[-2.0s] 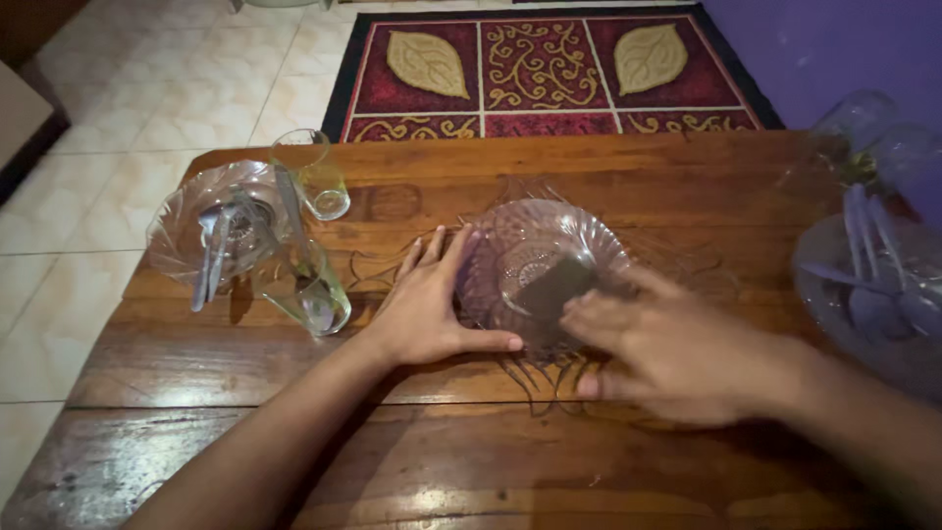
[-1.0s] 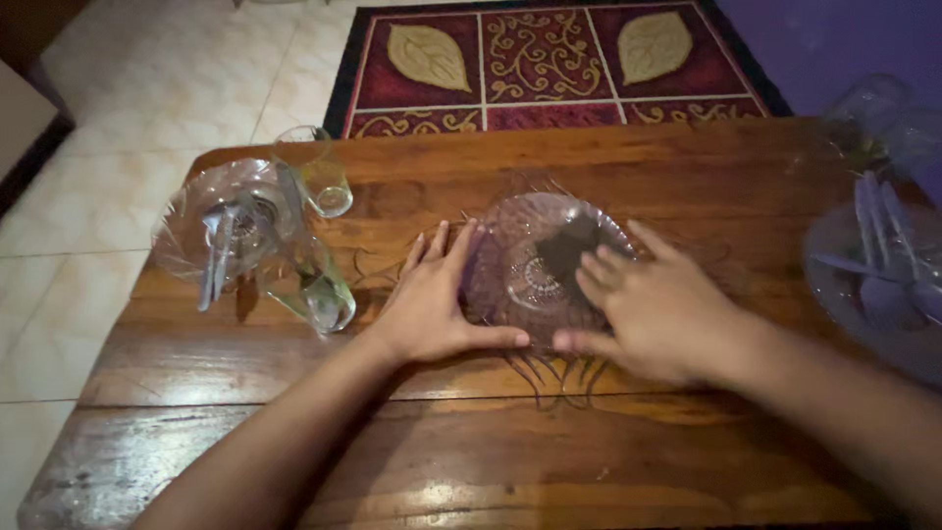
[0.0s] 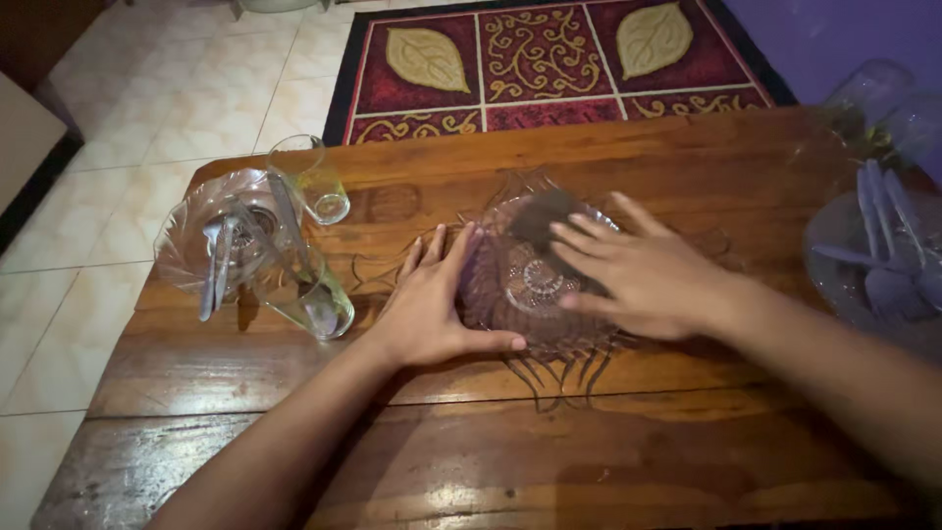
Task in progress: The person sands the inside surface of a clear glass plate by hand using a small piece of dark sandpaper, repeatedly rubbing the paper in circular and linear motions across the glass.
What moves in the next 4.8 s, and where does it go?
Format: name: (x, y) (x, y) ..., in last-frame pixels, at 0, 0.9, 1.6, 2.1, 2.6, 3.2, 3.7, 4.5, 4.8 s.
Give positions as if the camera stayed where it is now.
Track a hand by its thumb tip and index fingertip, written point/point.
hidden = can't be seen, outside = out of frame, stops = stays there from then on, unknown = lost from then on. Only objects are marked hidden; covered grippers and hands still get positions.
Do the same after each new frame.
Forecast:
dark sandpaper piece: (545, 224) (527, 310) (512, 277) (566, 266) (604, 271) (557, 306) (597, 286) (597, 284) (614, 277)
clear glass plate: (545, 271) (547, 275) (552, 274) (545, 273) (553, 276) (553, 280) (551, 277) (564, 275) (575, 273)
left hand: (519, 350)/(465, 219) (516, 353)/(469, 224) (518, 352)/(477, 226) (519, 350)/(474, 224) (522, 351)/(479, 227) (521, 351)/(480, 227) (522, 352)/(478, 226) (534, 335)/(493, 218) (623, 383)/(590, 276)
right hand: (565, 305)/(548, 237) (583, 366)/(532, 323) (552, 360)/(515, 302) (586, 367)/(574, 290) (617, 357)/(618, 299) (610, 397)/(574, 330) (611, 374)/(603, 306) (638, 348)/(627, 276) (666, 279)/(662, 238)

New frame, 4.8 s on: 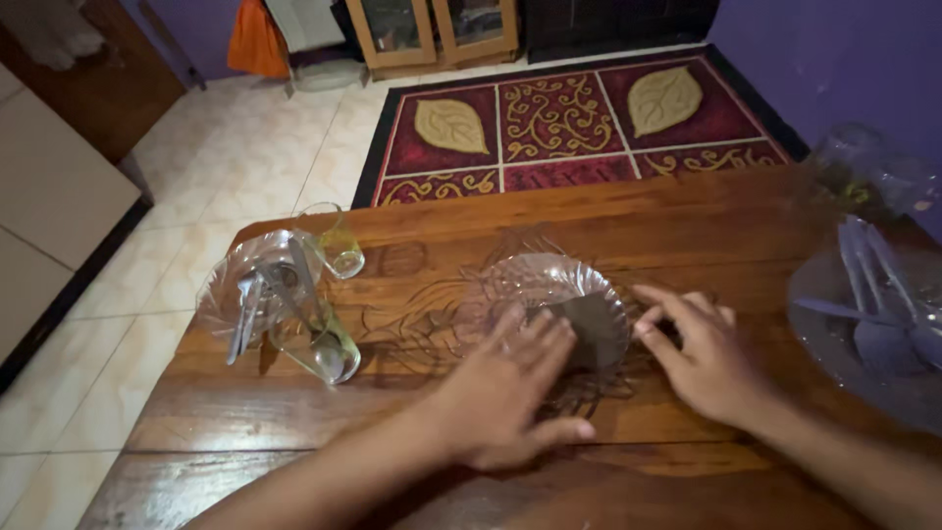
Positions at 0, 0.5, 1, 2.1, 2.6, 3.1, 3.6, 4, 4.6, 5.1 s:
dark sandpaper piece: (581, 330) (545, 285) (515, 311) (578, 337) (547, 282) (491, 312) (576, 376) (549, 276) (515, 290) (540, 358)
left hand: (588, 434)/(562, 328) (596, 375)/(555, 286) (604, 393)/(554, 307) (632, 427)/(606, 340) (625, 375)/(575, 280) (558, 400)/(496, 302) (588, 487)/(582, 382) (606, 365)/(554, 274) (564, 374)/(510, 289) (551, 445)/(524, 356)
right hand: (641, 331)/(636, 291) (623, 336)/(618, 296) (625, 332)/(620, 294) (626, 335)/(618, 292) (623, 333)/(614, 290) (623, 337)/(606, 292) (626, 335)/(611, 295) (626, 338)/(610, 298) (622, 334)/(606, 293) (615, 335)/(605, 289)

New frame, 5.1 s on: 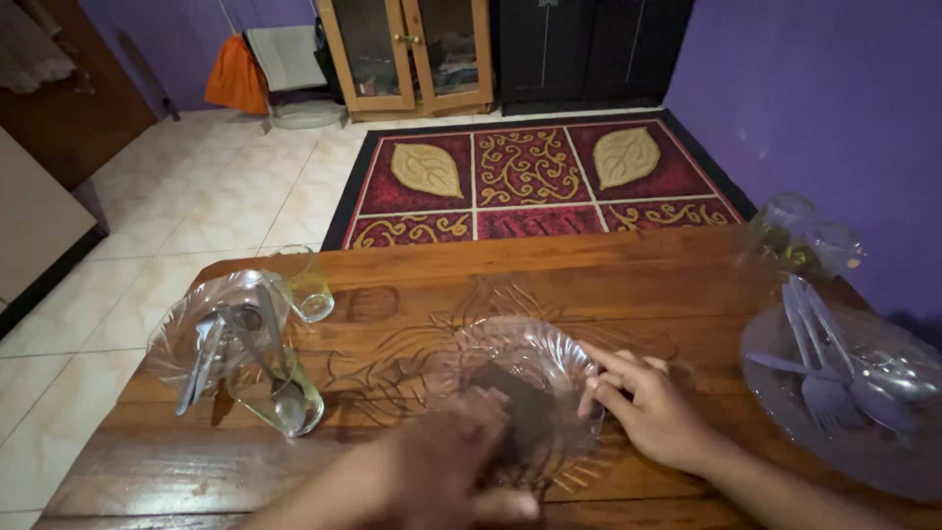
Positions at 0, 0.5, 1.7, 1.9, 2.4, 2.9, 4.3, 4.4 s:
dark sandpaper piece: (515, 411) (560, 399) (513, 351) (563, 398) (527, 342) (480, 370) (514, 414) (510, 430)
left hand: (526, 506)/(499, 406) (578, 499)/(560, 399) (547, 440)/(504, 348) (562, 488)/(543, 398) (561, 438)/(520, 344) (520, 471)/(470, 362) outside/(540, 410) outside/(543, 424)

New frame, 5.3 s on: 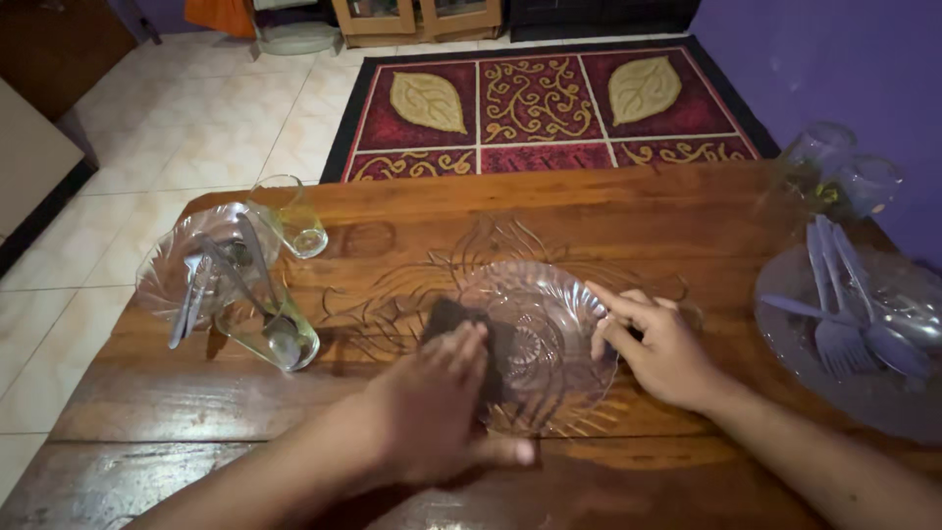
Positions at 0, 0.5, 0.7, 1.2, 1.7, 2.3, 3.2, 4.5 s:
dark sandpaper piece: (462, 343) (537, 363) (474, 349) (552, 339) (498, 276) (464, 339) (490, 294) (483, 314)
left hand: (527, 462)/(479, 342) (583, 489)/(562, 366) (522, 449)/(484, 344) (590, 446)/(566, 344) (555, 379)/(513, 271) (511, 458)/(468, 344) (544, 395)/(493, 292) (528, 434)/(479, 318)

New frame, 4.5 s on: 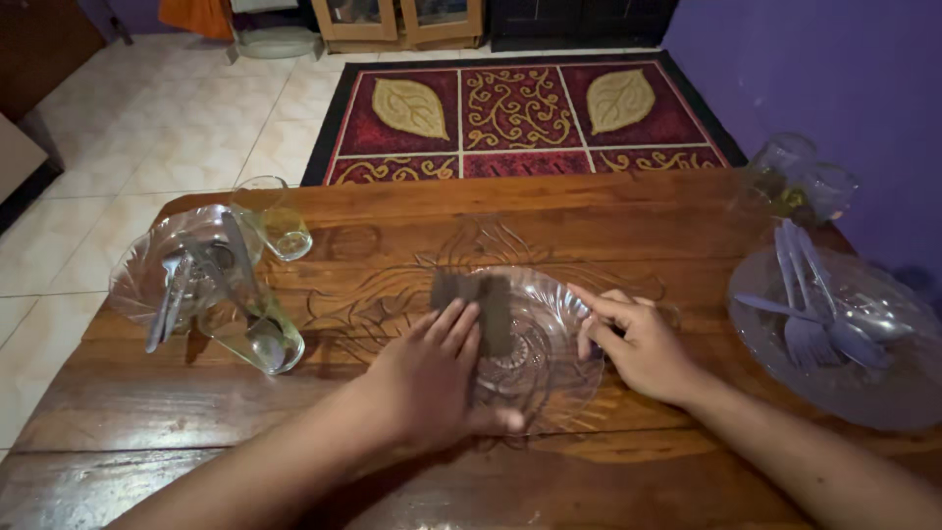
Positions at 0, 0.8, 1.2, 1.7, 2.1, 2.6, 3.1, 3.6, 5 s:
dark sandpaper piece: (474, 311) (519, 291) (509, 367) (568, 362) (507, 294) (485, 333) (539, 373) (495, 356) (508, 429)
left hand: (520, 427)/(469, 315) (545, 401)/(518, 312) (524, 494)/(504, 372) (571, 506)/(572, 343) (541, 407)/(496, 299) (525, 450)/(479, 338) (520, 503)/(518, 383) (462, 440)/(429, 273) (464, 435)/(434, 287)
right hand: (588, 324)/(568, 286) (593, 323)/(572, 283) (591, 323)/(569, 286) (599, 324)/(575, 282) (593, 321)/(573, 284) (590, 322)/(570, 284) (589, 322)/(568, 285) (578, 333)/(568, 292) (514, 520)/(490, 396)

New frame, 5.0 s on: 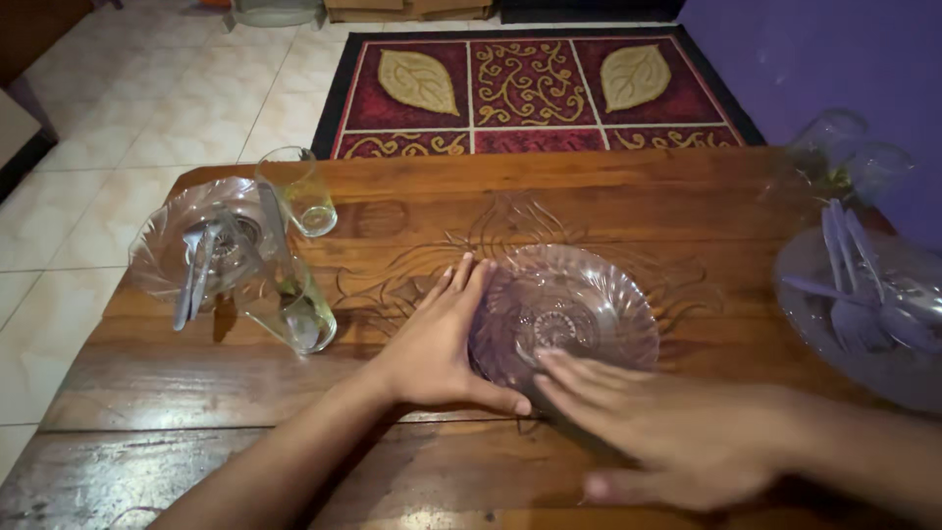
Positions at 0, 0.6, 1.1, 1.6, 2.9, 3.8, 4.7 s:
dark sandpaper piece: (571, 405) (514, 368) (551, 263) (615, 334) (586, 378) (630, 294) (544, 248)
right hand: (589, 494)/(546, 372) (538, 465)/(506, 352) (517, 358)/(521, 262) (615, 399)/(595, 315) (642, 478)/(577, 388) (626, 382)/(615, 301) (536, 353)/(523, 255)

